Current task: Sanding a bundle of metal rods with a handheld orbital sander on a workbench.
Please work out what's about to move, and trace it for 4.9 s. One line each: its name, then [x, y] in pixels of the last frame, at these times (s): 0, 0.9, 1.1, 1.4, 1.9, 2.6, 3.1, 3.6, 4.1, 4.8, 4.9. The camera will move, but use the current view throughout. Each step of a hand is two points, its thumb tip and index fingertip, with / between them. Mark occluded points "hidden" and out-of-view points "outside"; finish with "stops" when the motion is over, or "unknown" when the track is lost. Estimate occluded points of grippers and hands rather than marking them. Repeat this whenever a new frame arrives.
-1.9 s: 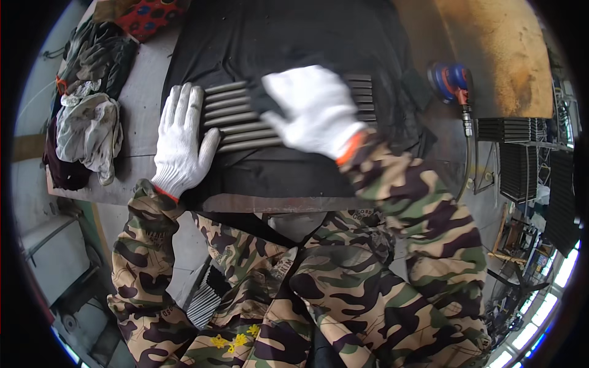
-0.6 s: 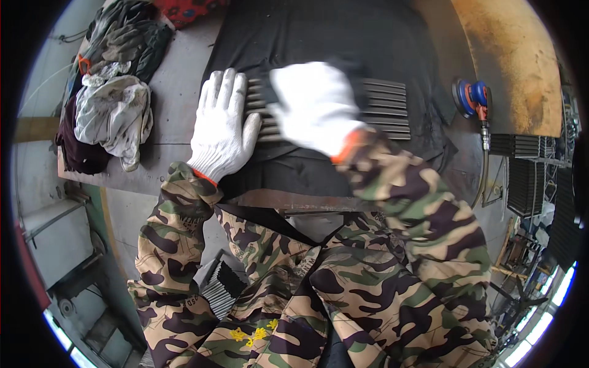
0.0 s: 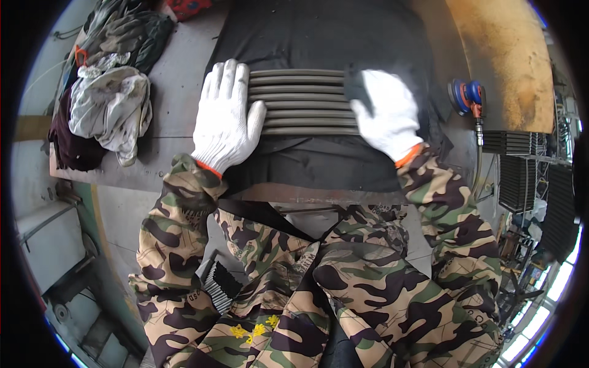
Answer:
bundle of silver-grey metal rods: [308, 102] [326, 100] [323, 94] [322, 94] [313, 94] [322, 97] [305, 98] [306, 116] [315, 105] [317, 49] [284, 64]
dark grey wiping rag: [359, 85] [451, 51] [447, 63] [379, 92] [373, 76] [459, 71] stops
left hand: [256, 103]/[240, 66] [268, 97]/[260, 60] [270, 87]/[260, 54] [268, 81]/[261, 53] [245, 95]/[235, 59] [251, 121]/[236, 63] [236, 131]/[233, 68] [251, 141]/[235, 102] [259, 125]/[248, 102] [271, 103]/[261, 88] [272, 109]/[265, 99]
right hand: [356, 101]/[362, 78] [398, 45]/[401, 19] [411, 63]/[417, 37] [293, 104]/[303, 80] [355, 85]/[365, 66] [381, 113]/[379, 63] [366, 126]/[362, 76] [363, 135]/[359, 104] [370, 117]/[363, 98] unknown

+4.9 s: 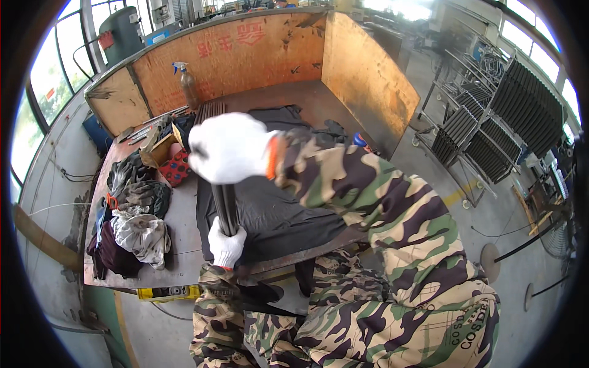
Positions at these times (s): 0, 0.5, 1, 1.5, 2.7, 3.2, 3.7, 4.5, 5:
bundle of silver-grey metal rods: [225, 198] [207, 186] [205, 211] [245, 159] [290, 233] [232, 308] [267, 334] outside outside
dark grey wiping rag: [331, 133] [328, 137] [326, 139] [295, 140] [292, 139] hidden hidden hidden hidden
left hand: [238, 226]/[232, 222] [235, 237]/[230, 232] [242, 278]/[236, 268] [289, 224]/[282, 214] [296, 311]/[303, 300] [290, 358]/[285, 345] outside/[292, 362] outside outside
right hand: [198, 159]/[208, 156] [256, 88]/[246, 80] [331, 137]/[328, 129] [308, 148]/[310, 126] [304, 123]/[300, 122] [319, 115]/[320, 97] [228, 267]/[218, 268] [198, 230]/[193, 229] [240, 177]/[238, 177]

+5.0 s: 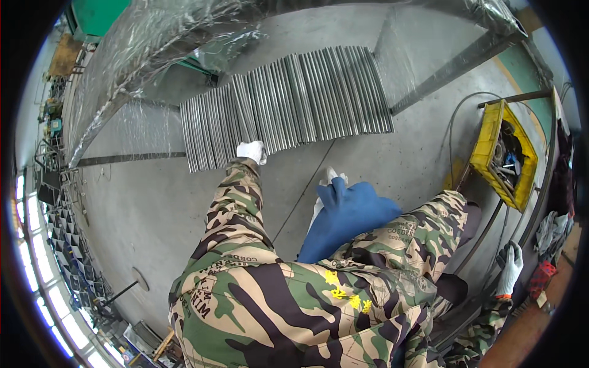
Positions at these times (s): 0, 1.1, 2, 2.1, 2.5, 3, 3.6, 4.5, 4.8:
left hand: [258, 143]/[259, 145] [255, 145]/[240, 137] [279, 185]/[270, 183] [291, 202]/[283, 200] [294, 152]/[285, 145] [471, 183]/[484, 179] [500, 215]/[515, 210] [498, 228]/[514, 222] [499, 229]/[514, 221]
right hand: [511, 246]/[511, 240] [490, 267]/[491, 262] [482, 259]/[482, 253] [480, 259]/[481, 253] [463, 263]/[471, 254] [447, 273]/[458, 265] [504, 268]/[503, 262] [532, 225]/[528, 233] [532, 225]/[529, 232]

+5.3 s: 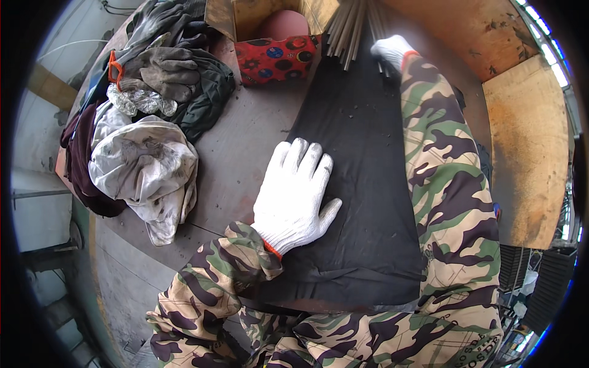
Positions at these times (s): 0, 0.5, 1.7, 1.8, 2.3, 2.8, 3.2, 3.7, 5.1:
bundle of brownish metal rods: [379, 29] [377, 24] [430, 65] [438, 93] [441, 122] [403, 143] [443, 171] [439, 145] [372, 210]
left hand: [332, 201]/[327, 158] [320, 200]/[312, 158] [328, 196]/[321, 158] [329, 190]/[320, 153] [441, 203]/[438, 186] [416, 201]/[411, 190] [420, 202]/[419, 173] [400, 191]/[395, 175] [318, 223]/[326, 168]
right hand: [378, 52]/[376, 55] [375, 42]/[382, 51] [429, 91]/[425, 99] [435, 125]/[428, 131] [379, 224]/[401, 184] [384, 207]/[390, 184] [427, 230]/[462, 176] [447, 213]/[458, 194] [406, 208]/[423, 184]

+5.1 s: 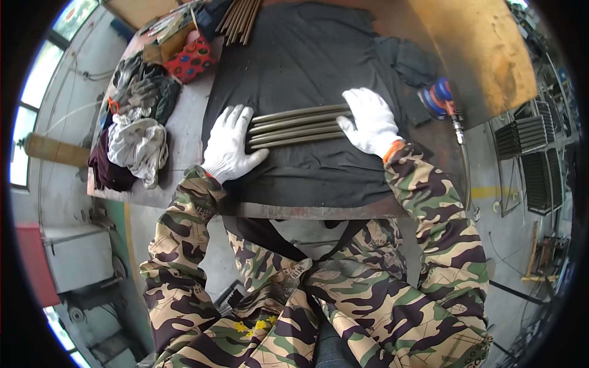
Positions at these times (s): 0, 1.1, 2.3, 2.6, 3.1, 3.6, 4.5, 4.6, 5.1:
bundle of brownish metal rods: [296, 127] [305, 124] [309, 119] [309, 119] [311, 116] [310, 113] [307, 121] stops
blue and orange orbital sander: [437, 98] [437, 98] [450, 95] [374, 111] [359, 107] [361, 101] [346, 117] [351, 107] [359, 105]
left hand: [259, 151]/[247, 108] [274, 149]/[251, 102] [278, 137]/[259, 100] [281, 124]/[257, 97] [289, 114]/[267, 89] [286, 108]/[265, 82] [281, 125]/[260, 96] stops
right hand: [340, 120]/[348, 92] [355, 107]/[361, 80] [451, 84]/[461, 71] [375, 103]/[379, 85] [354, 97]/[361, 78] [360, 89]/[362, 76] [345, 105]/[343, 89] [350, 93]/[349, 79] [356, 89]/[355, 79]

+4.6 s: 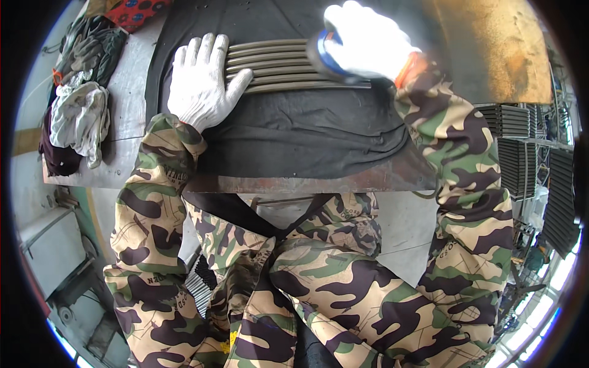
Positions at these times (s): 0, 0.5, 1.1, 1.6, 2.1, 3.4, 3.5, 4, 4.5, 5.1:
bundle of brownish metal rods: [276, 66] [277, 67] [269, 70] [273, 68] [278, 68] [260, 67] [258, 66] [257, 65] [263, 73] [273, 74]
blue and orange orbital sander: [331, 53] [341, 52] [321, 59] [336, 55] [340, 61] [289, 71] [283, 57] [295, 71] [317, 64] [332, 74]
left hand: [245, 70]/[223, 38] [245, 68]/[223, 37] [249, 70]/[226, 40] [248, 73]/[226, 41] [243, 76]/[224, 42] [243, 58]/[221, 35] [239, 56]/[219, 34] [239, 53]/[218, 31] [236, 66]/[215, 40] [225, 74]/[209, 45]
right hand: [332, 37]/[332, 22] [340, 34]/[340, 22] [322, 43]/[322, 30] [336, 42]/[335, 25] [341, 48]/[339, 32] [292, 58]/[294, 41] [287, 40]/[290, 25] [299, 57]/[300, 38] [319, 48]/[322, 34] [334, 55]/[333, 40]

